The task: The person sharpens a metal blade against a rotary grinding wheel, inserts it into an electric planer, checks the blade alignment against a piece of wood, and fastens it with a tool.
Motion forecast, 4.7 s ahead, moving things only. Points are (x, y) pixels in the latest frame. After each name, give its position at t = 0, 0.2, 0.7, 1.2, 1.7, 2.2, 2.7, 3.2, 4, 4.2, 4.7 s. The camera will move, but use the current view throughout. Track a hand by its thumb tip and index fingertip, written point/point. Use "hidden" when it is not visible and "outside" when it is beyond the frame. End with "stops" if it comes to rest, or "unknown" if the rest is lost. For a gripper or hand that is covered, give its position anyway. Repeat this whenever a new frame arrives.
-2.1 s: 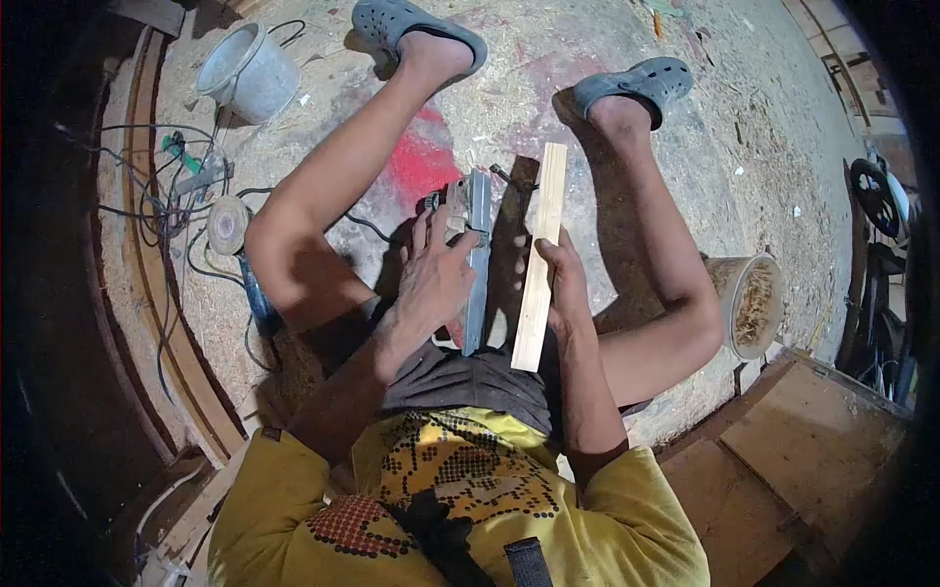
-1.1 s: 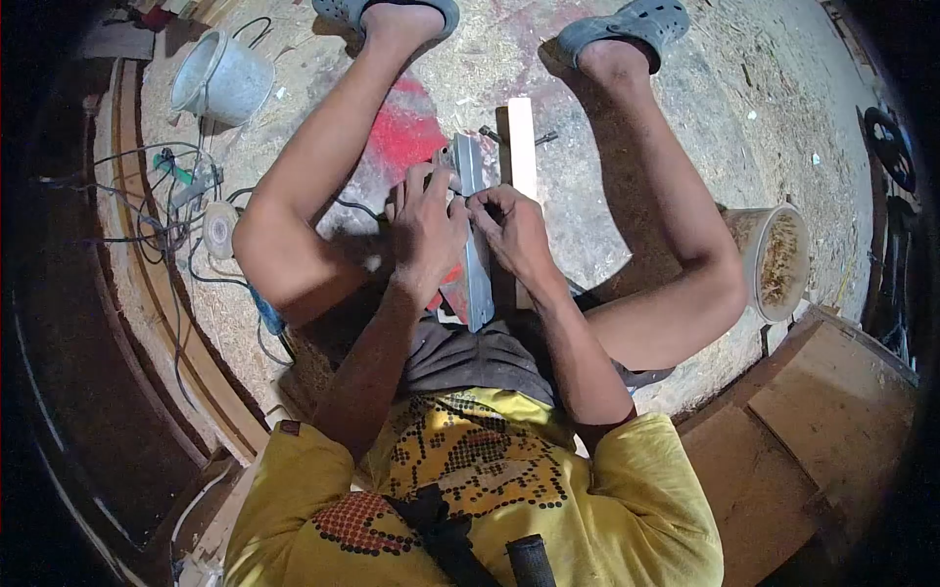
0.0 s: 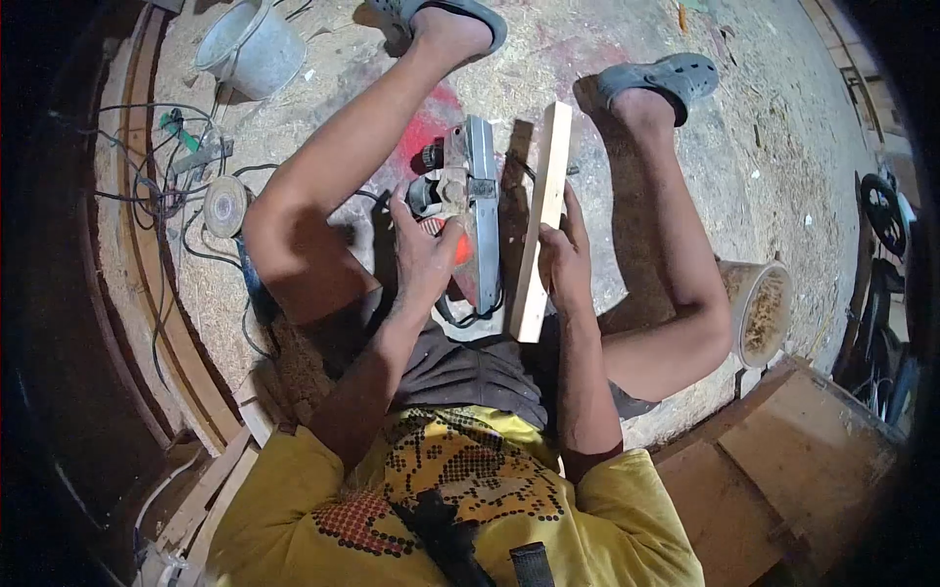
red and grey electric planer: (461, 214) (468, 206) (480, 204) (476, 207) (464, 196) (463, 202) (465, 195) (463, 206) (468, 206) stops
pale wooden strip: (543, 223) (538, 212) (521, 204) (508, 208) (493, 206) (491, 209) (491, 202) (490, 208) (499, 211) (498, 210) (514, 215)
left hand: (459, 218)/(408, 183) (462, 211)/(417, 155) (471, 219)/(482, 182) (471, 213)/(480, 185) (474, 182)/(444, 154) (471, 185)/(442, 157) (470, 186)/(442, 161) (471, 185)/(438, 163) (469, 181)/(434, 151) (470, 182)/(439, 155) (469, 185)/(445, 157)
right hand: (541, 233)/(562, 187) (540, 220)/(549, 180) (519, 212)/(539, 171) (501, 214)/(529, 175) (493, 222)/(516, 180) (489, 224)/(516, 177) (487, 224)/(518, 174) (485, 226)/(518, 174) (499, 224)/(522, 184) (500, 222)/(522, 183) (513, 224)/(542, 191)

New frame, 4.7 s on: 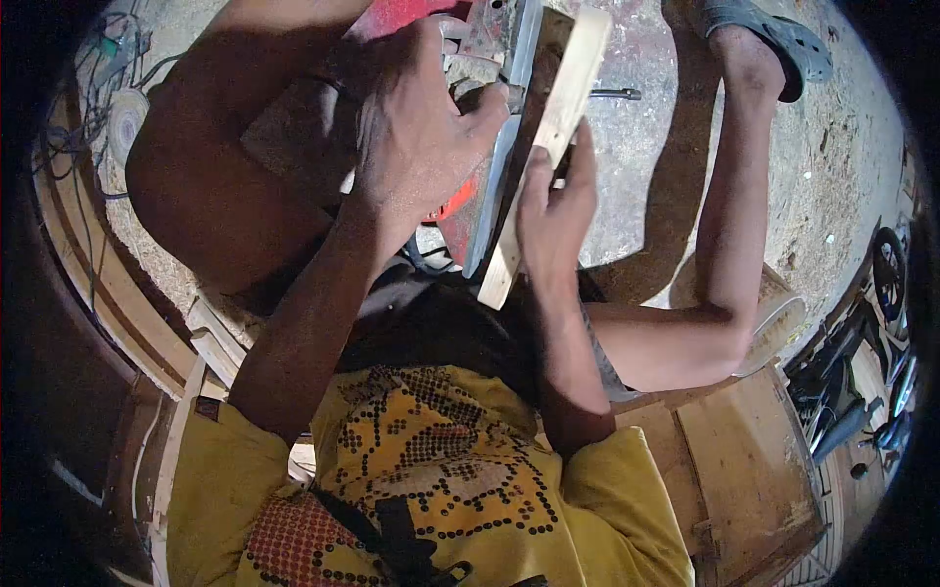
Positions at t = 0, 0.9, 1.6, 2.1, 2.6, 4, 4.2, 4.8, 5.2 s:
red and grey electric planer: (485, 132) (494, 146) (500, 145) (502, 139) (490, 139) (468, 135) stops
pale wooden strip: (546, 147) (619, 134) (619, 134) (619, 134) (599, 149) (528, 141) (527, 143) (554, 167) (536, 139)
left hand: (489, 92)/(455, 38) (490, 102)/(498, 84) (495, 92)/(501, 49) (494, 84)/(493, 59) (499, 123)/(506, 92) (500, 91)/(433, 55) (497, 94)/(433, 57) (491, 92)/(441, 46) (497, 95)/(445, 51)
right hand: (540, 155)/(592, 118) (535, 108)/(536, 94) (534, 110)/(540, 97) (526, 103)/(534, 102) (583, 142)/(619, 130) (522, 155)/(575, 101) (516, 156)/(574, 98) (588, 160)/(554, 124) (531, 146)/(585, 97)

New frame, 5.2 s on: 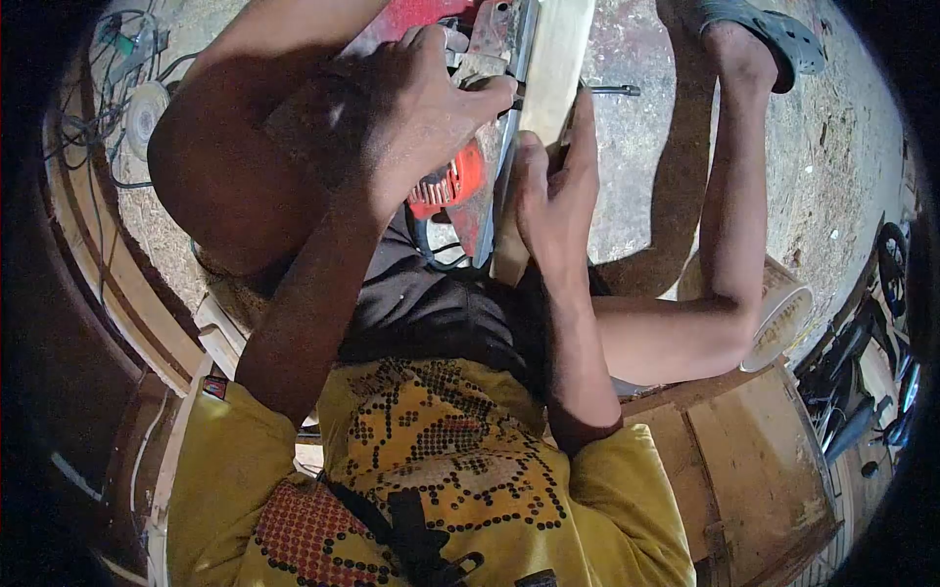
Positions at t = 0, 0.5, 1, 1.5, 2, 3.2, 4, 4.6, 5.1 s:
pale wooden strip: (540, 125) (529, 125) (528, 129) (533, 127) (533, 127) (531, 125) (521, 133) stops
left hand: (503, 88)/(454, 49) (502, 88)/(450, 40) (502, 94)/(448, 47) (505, 92)/(451, 43) (501, 92)/(442, 45) (507, 93)/(443, 53) (499, 91)/(407, 42) (495, 91)/(407, 34) (476, 85)/(421, 41)
right hand: (536, 134)/(586, 89) (528, 138)/(575, 90) (521, 142)/(574, 90) (531, 135)/(577, 92) (529, 134)/(575, 93) (534, 136)/(576, 91) (520, 147)/(573, 93) (517, 151)/(577, 95) (510, 155)/(572, 100)

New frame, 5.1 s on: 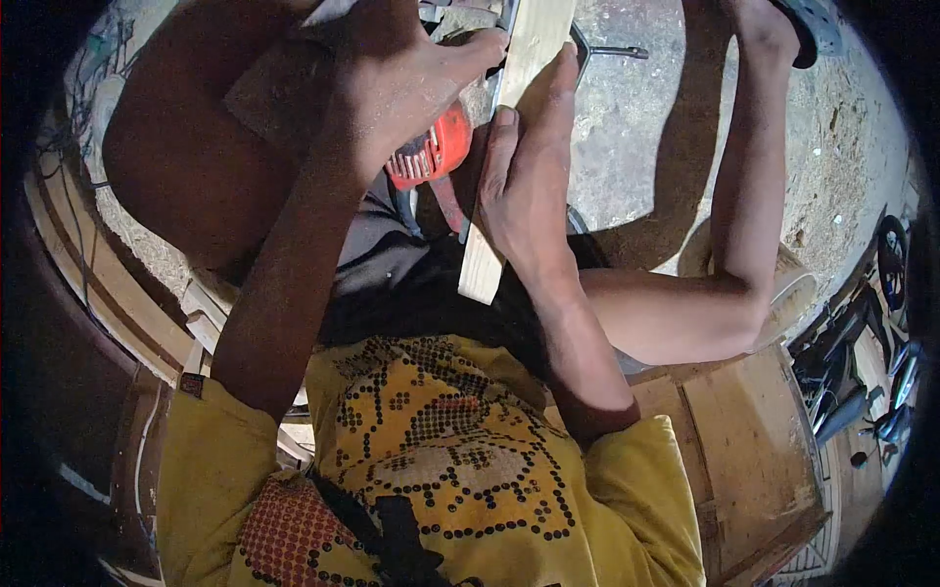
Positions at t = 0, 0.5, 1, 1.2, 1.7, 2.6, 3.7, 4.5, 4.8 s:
red and grey electric planer: (460, 100) (484, 107) (493, 109) (496, 112) (495, 110) (485, 96) (457, 78) (464, 95) (461, 96)
pale wooden strip: (515, 100) (622, 112) (636, 115) (636, 115) (636, 115) (629, 115) (524, 82) (520, 94) (520, 95)
left hand: (462, 41)/outside (491, 56)/(500, 28) (497, 45)/(493, 42) (494, 47)/(497, 45) (497, 48)/(506, 44) (471, 44)/outside (474, 54)/outside (500, 46)/(445, 1) (488, 45)/(436, 0)
right hand: (503, 119)/(574, 59) (634, 97)/(679, 65) (533, 69)/(537, 43) (534, 69)/(534, 47) (541, 70)/(538, 49) (634, 113)/(695, 104) (521, 102)/(573, 49) (512, 113)/(582, 52) (510, 115)/(584, 53)

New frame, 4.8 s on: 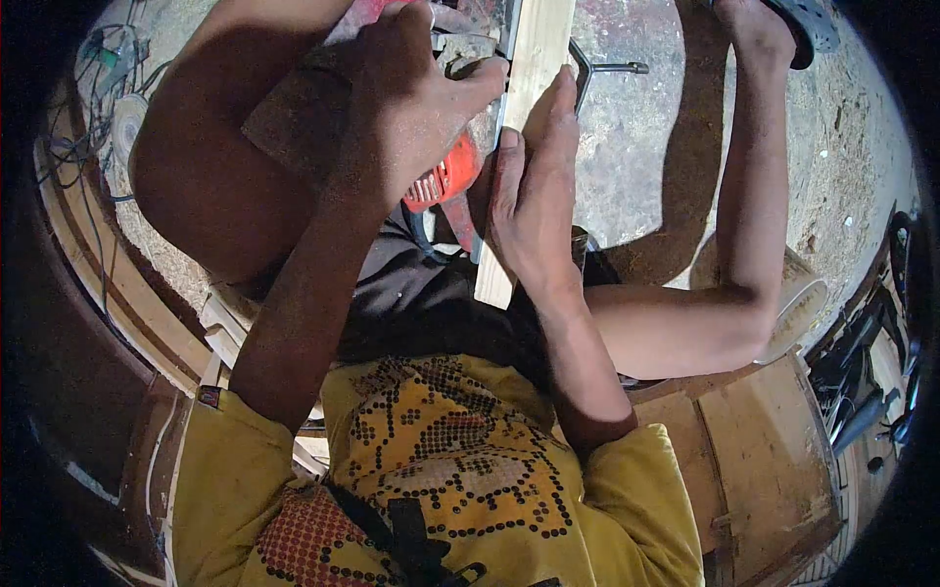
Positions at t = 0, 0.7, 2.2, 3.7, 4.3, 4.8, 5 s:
red and grey electric planer: (467, 120) (470, 120) (473, 128) (461, 129) (477, 130) (476, 116) (477, 143)
pale wooden strip: (523, 117) (519, 116) (534, 119) (528, 121) (586, 126) (674, 133) (674, 133)
left hand: (490, 70)/(438, 28) (497, 72)/(442, 28) (471, 62)/(430, 30) (483, 65)/(436, 29) (506, 77)/(442, 16) (460, 110)/(391, 34) (450, 152)/(394, 82)
right hand: (514, 137)/(581, 73) (508, 139)/(577, 75) (527, 127)/(574, 78) (508, 137)/(567, 84) (593, 133)/(650, 97) (597, 88)/(582, 65) (592, 96)/(587, 80)

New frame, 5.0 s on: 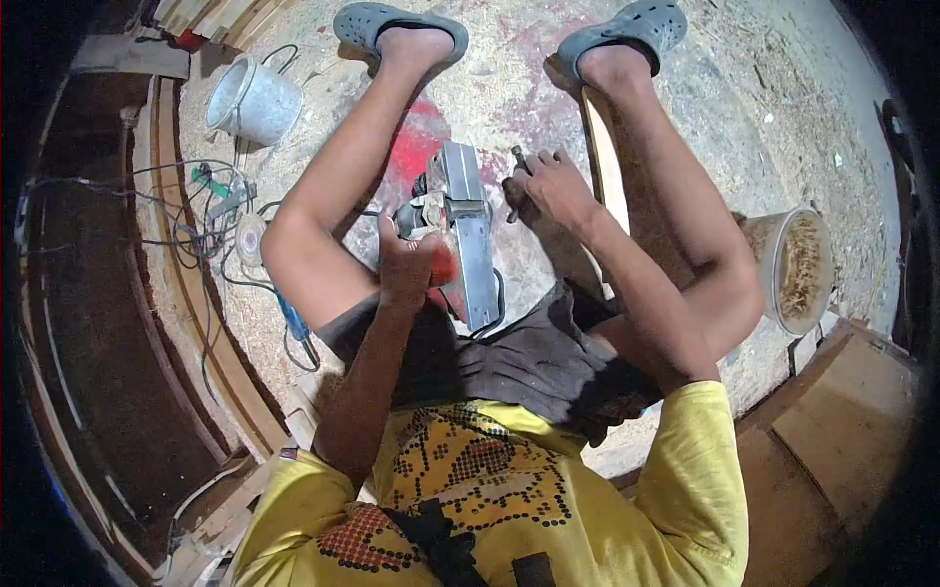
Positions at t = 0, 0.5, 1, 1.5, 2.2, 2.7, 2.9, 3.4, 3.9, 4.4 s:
black Y-shaped socket wrench: (521, 176) (519, 186) (518, 211) (514, 227) (518, 227) (520, 231) (519, 237) (510, 225) (515, 235) (519, 229)
left hand: (437, 234)/(406, 206) (436, 224)/(407, 173) (453, 216)/(425, 169) (451, 212)/(421, 179) (451, 206)/(423, 177) (452, 209)/(428, 176) (449, 211)/(428, 180) (437, 204)/(424, 181) (434, 210)/(423, 185) (437, 203)/(421, 181)
right hand: (531, 185)/(524, 176) (537, 197)/(541, 168) (534, 206)/(531, 197) (522, 218)/(516, 211) (508, 211)/(505, 206) (498, 219)/(503, 234) (491, 217)/(506, 217) (495, 221)/(494, 213) (474, 217)/(487, 226) (483, 217)/(486, 233)

